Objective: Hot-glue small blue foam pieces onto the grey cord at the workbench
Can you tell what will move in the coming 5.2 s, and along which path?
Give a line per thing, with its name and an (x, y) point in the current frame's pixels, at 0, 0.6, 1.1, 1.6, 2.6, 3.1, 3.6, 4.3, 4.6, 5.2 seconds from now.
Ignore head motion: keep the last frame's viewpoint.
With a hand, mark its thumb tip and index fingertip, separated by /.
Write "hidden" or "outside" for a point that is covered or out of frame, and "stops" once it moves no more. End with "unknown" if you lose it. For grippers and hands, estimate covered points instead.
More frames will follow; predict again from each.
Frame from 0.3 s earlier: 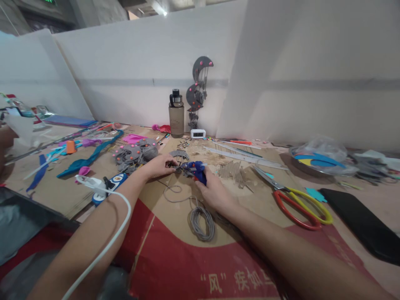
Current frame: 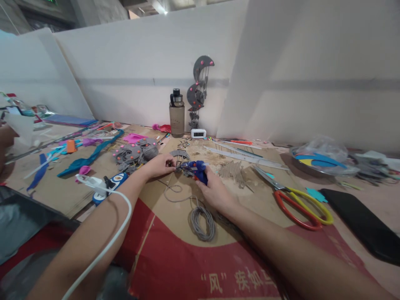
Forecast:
left hand: (175, 169)/(175, 168) (175, 169)/(175, 169) (175, 169)/(175, 169) (175, 169)/(175, 168) (175, 168)/(180, 159) (177, 169)/(179, 165) (177, 169)/(180, 164) (177, 169)/(181, 162) stops

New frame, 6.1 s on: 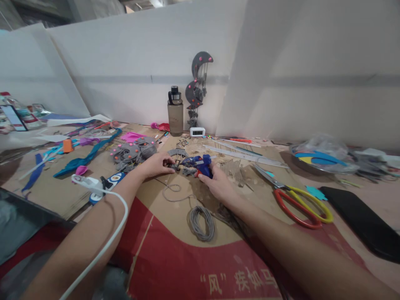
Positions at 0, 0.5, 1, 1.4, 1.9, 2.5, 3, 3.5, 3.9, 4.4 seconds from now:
blue hot glue gun: (202, 164) (200, 164) (198, 164) (196, 164) (196, 164) (199, 164) (195, 166) stops

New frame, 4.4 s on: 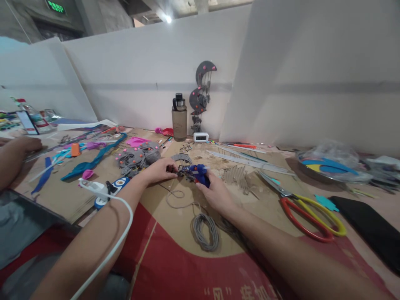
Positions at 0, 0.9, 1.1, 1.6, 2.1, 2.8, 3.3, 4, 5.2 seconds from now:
blue hot glue gun: (199, 172) (199, 173) (200, 173) (200, 172) (198, 173) (199, 172) (199, 172) (210, 165) (249, 183)
left hand: (176, 176)/(177, 174) (176, 176)/(177, 173) (176, 176)/(177, 174) (176, 176)/(177, 174) (175, 176)/(177, 173) (176, 177)/(179, 171) (176, 176)/(180, 171) (177, 174)/(180, 167) (223, 148)/(220, 145)
right hand: (198, 183)/(196, 172) (198, 183)/(196, 173) (198, 183)/(197, 173) (198, 183)/(196, 172) (197, 183)/(196, 173) (197, 182)/(196, 172) (198, 182)/(197, 172) (205, 175)/(205, 165) unknown

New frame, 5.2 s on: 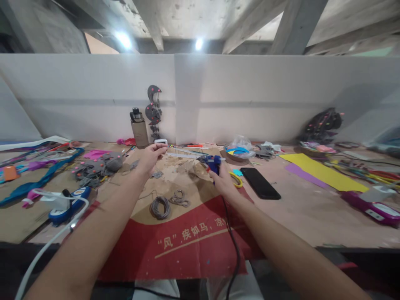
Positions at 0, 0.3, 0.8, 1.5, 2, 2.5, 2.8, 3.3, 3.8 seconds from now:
left hand: (167, 148)/(167, 147) (166, 153)/(165, 153) (165, 157)/(164, 157) (159, 159)/(159, 159) (156, 157)/(157, 157) (168, 156)/(169, 159) (186, 171)/(187, 173) (190, 176)/(192, 178) (176, 160)/(177, 161)

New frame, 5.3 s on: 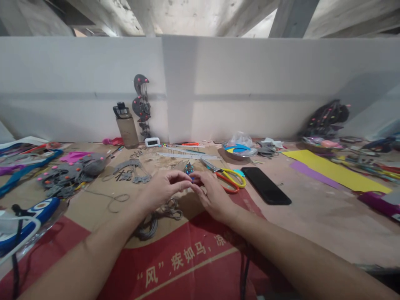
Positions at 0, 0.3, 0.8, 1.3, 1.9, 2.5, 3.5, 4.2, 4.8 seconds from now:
short loose grey cord: (170, 212) (170, 212) (170, 212) (170, 212) (170, 212) (170, 202) (188, 196) (171, 196) (164, 197)
left hand: (191, 182)/(191, 183) (194, 185)/(193, 186) (200, 187)/(192, 189) (200, 184)/(192, 192) (148, 146)/(153, 153) (157, 153)/(162, 161) (187, 207)/(183, 210) (180, 170)/(177, 179) (167, 159)/(168, 167)
right hand: (192, 185)/(189, 178) (194, 183)/(190, 177) (193, 186)/(187, 180) (196, 185)/(189, 179) (193, 188)/(188, 189) (170, 199)/(166, 203) (204, 150)/(210, 153) (175, 185)/(173, 176) (196, 157)/(193, 169)

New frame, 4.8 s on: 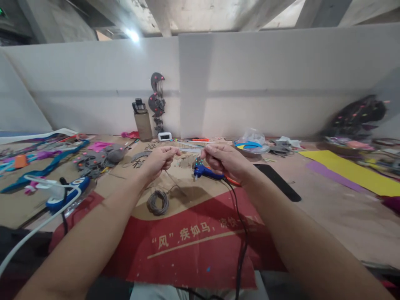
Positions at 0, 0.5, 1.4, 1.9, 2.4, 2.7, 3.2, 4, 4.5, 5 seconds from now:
short loose grey cord: (175, 182) (182, 194) stops
metal bowl with foam shapes and plastic bag: (251, 148) (251, 148) hidden hidden hidden (187, 157) (186, 159) (193, 158) stops
left hand: (179, 148)/(179, 156) (192, 179)/(187, 184) (184, 155)/(182, 159) (184, 155)/(182, 161) (168, 139)/(179, 147) (170, 143)/(182, 149) (172, 145)/(184, 150) (178, 148)/(186, 149) stops
right hand: (205, 146)/(202, 157) (215, 223)/(218, 234) unknown

